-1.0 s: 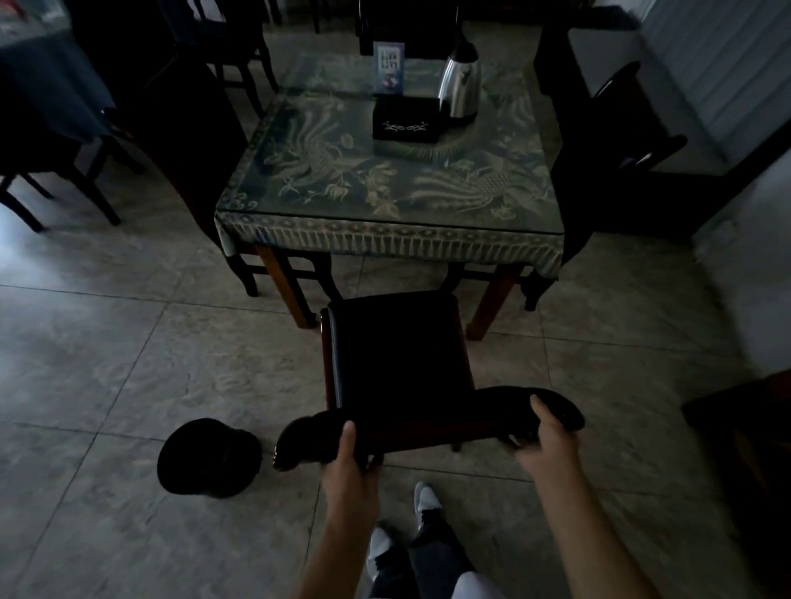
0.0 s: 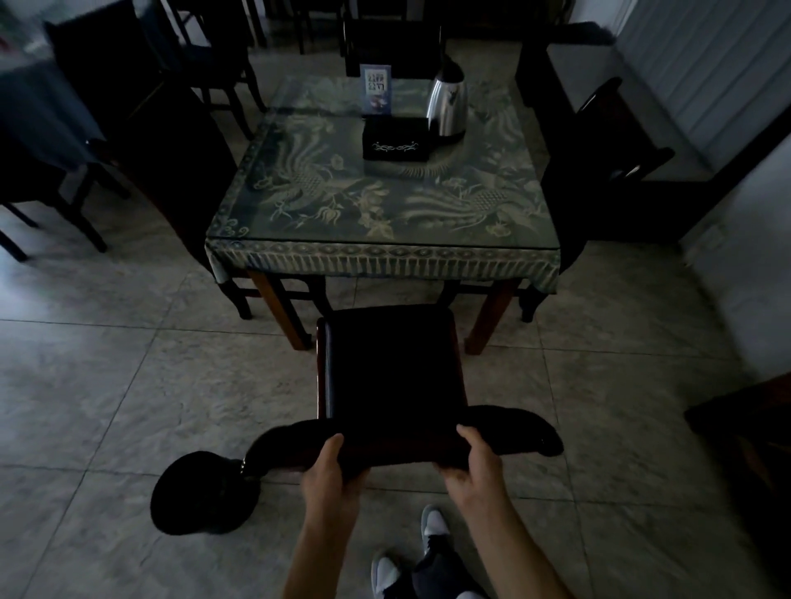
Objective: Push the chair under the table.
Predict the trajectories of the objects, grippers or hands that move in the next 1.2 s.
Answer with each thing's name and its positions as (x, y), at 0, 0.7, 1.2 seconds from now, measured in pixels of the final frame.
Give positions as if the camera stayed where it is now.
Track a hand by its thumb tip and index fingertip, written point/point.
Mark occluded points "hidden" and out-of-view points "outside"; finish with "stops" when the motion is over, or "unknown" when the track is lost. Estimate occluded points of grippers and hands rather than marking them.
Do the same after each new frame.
dark wooden chair with black seat: (395, 395) (383, 345) (388, 306)
left hand: (348, 436)/(347, 438) (327, 374)/(328, 376) (336, 328)/(337, 331)
right hand: (450, 428)/(452, 423) (424, 374)/(430, 371) (425, 327)/(434, 327)

